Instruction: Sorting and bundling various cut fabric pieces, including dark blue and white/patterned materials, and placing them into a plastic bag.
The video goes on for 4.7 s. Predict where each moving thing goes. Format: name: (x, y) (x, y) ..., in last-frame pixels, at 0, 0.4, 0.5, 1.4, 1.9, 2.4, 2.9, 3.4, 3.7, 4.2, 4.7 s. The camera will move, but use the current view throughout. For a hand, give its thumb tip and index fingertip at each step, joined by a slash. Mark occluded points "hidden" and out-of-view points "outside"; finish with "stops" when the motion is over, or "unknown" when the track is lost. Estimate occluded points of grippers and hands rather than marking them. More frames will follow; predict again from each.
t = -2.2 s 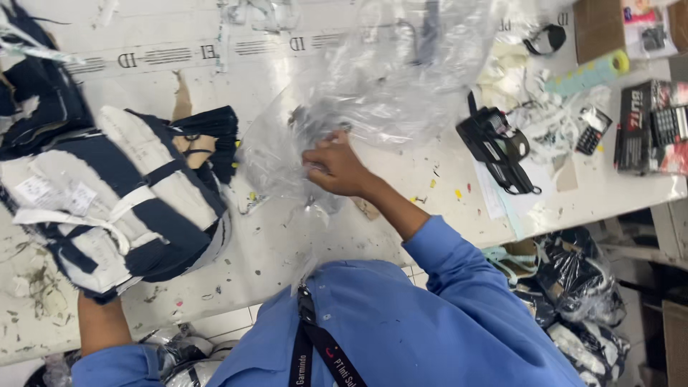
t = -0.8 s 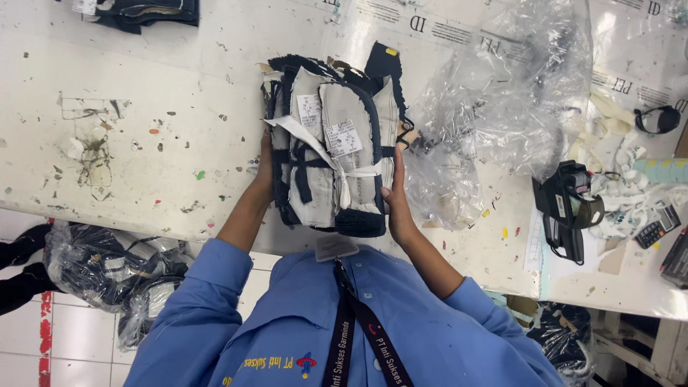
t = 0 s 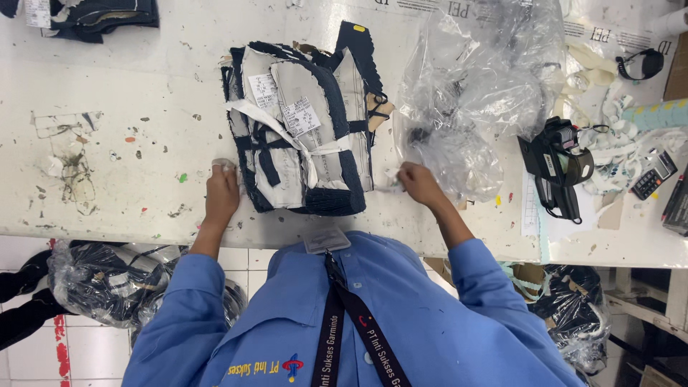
white fabric tie strip: (387, 188) (388, 130) (376, 126) (237, 120) (240, 113) (295, 130) (286, 124) (257, 128) (244, 128) (238, 120) (248, 105)
left hand: (235, 172)/(232, 178) (173, 153)/(163, 164) (154, 140)/(148, 144) (241, 131)/(239, 128) (262, 139)/(266, 129) (232, 126)/(253, 126) (270, 138)/(272, 138) (260, 138)/(264, 143) (248, 138)/(258, 151) (258, 145)/(244, 140) (263, 131)/(254, 92)
right hand: (400, 173)/(404, 178) (528, 91)/(504, 96) (496, 65)/(472, 70) (289, 106)/(279, 152) (291, 142)/(266, 135) (364, 134)/(359, 146) (360, 128)/(368, 168) (271, 131)/(280, 127) (263, 139)/(249, 133) (257, 134)/(268, 150) (270, 135)/(276, 139)

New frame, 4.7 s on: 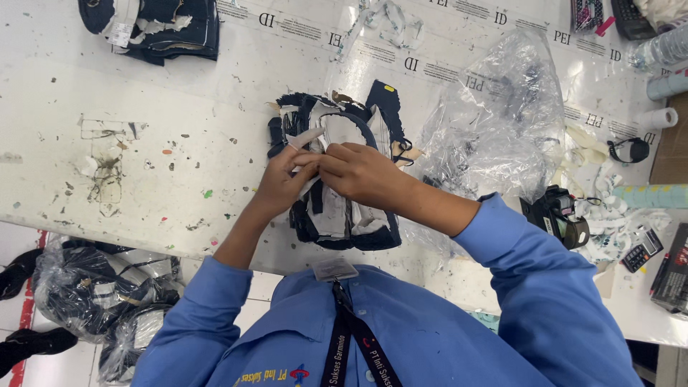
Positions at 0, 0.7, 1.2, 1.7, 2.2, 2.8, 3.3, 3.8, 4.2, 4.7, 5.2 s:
navy and white fabric bundle: (342, 172) (342, 172) (330, 170) (235, 161) (168, 115) stops
empty clear plastic bag: (495, 124) (495, 124) (495, 124) (495, 124) (495, 124) (523, 264) (446, 178) (418, 216) (337, 316) (454, 276) (393, 277)
white fabric tie strip: (310, 145) (336, 172) (325, 170) (220, 160) (182, 88) stops
left hand: (317, 168)/(315, 135) (295, 174)/(276, 162) (290, 226)/(272, 198) (197, 217)/(181, 204) (75, 178)/(44, 175) (372, 166)/(377, 174) (334, 123)/(337, 100) (441, 373)/(395, 308) outside (392, 338)/(375, 323) (333, 350)/(335, 340)
right hand: (324, 173)/(329, 176) (408, 203)/(406, 198) (371, 172)/(355, 183) (275, 135)/(271, 157) (270, 154)/(282, 134) (473, 364)/(462, 373) (590, 326)/(589, 320) (479, 295)/(466, 291) outside (401, 341)/(401, 312) (375, 385)/(360, 334)

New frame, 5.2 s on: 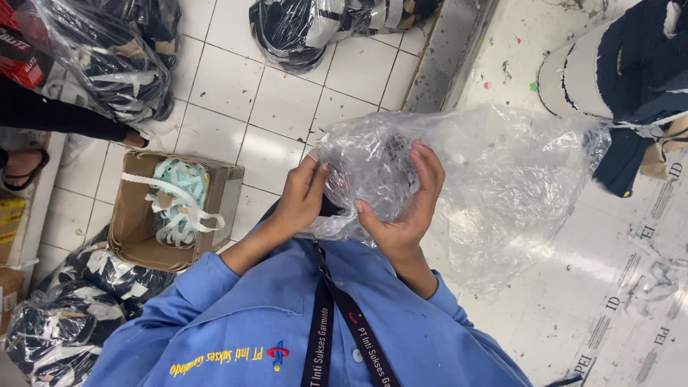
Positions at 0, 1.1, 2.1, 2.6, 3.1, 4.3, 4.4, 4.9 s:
empty clear plastic bag: (473, 183) (391, 158) (572, 372) (544, 122) (643, 300) (507, 256) (503, 340) (523, 221)
left hand: (325, 170)/(334, 170) (239, 17)/outside outside unknown
right hand: (352, 202)/(417, 156) (614, 303)/(605, 306) (540, 360)/(531, 300) (458, 346)/(482, 348) (531, 330)/(527, 334) (563, 366)/(549, 351) outside/(630, 386) (525, 283)/(542, 281)

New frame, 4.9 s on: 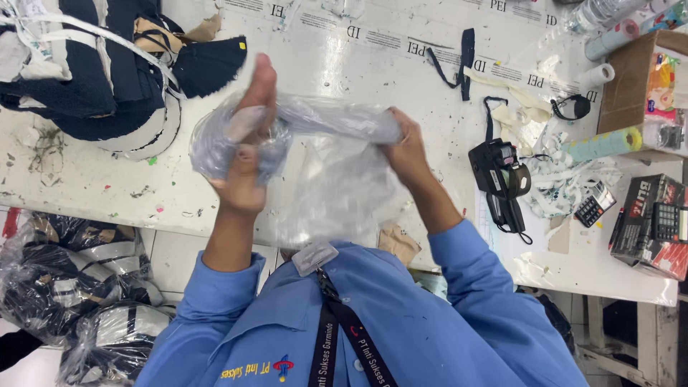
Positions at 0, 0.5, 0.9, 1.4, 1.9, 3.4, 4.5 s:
empty clear plastic bag: (306, 140) (329, 184) (321, 193) (322, 178) (374, 212) (371, 189) hidden
left hand: (249, 148)/(274, 75) (301, 149)/(342, 135) (341, 181)/(350, 187) (323, 173)/(290, 124) (355, 197)/(347, 153) (369, 202)/(333, 167) (143, 349)/(131, 351)
right hand: (371, 146)/(373, 132) (320, 214)/(330, 159) (326, 186)/(327, 158) (326, 167)/(317, 143) (365, 206)/(377, 161) (376, 194)/(377, 186) (87, 282)/(82, 264)

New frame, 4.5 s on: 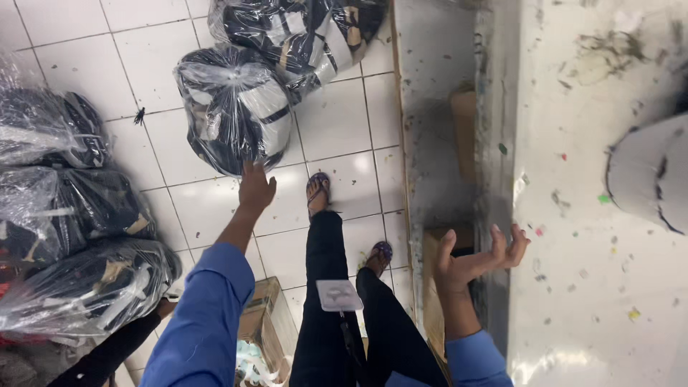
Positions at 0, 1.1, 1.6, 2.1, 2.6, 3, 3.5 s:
plastic bag filled with fabric pieces: (233, 108) (247, 145) (328, 235) outside outside outside outside
left hand: (273, 183)/(263, 167) (249, 185)/(246, 190) unknown
right hand: (457, 235)/(492, 230) (331, 198)/(326, 186) (337, 333)/(344, 333) unknown

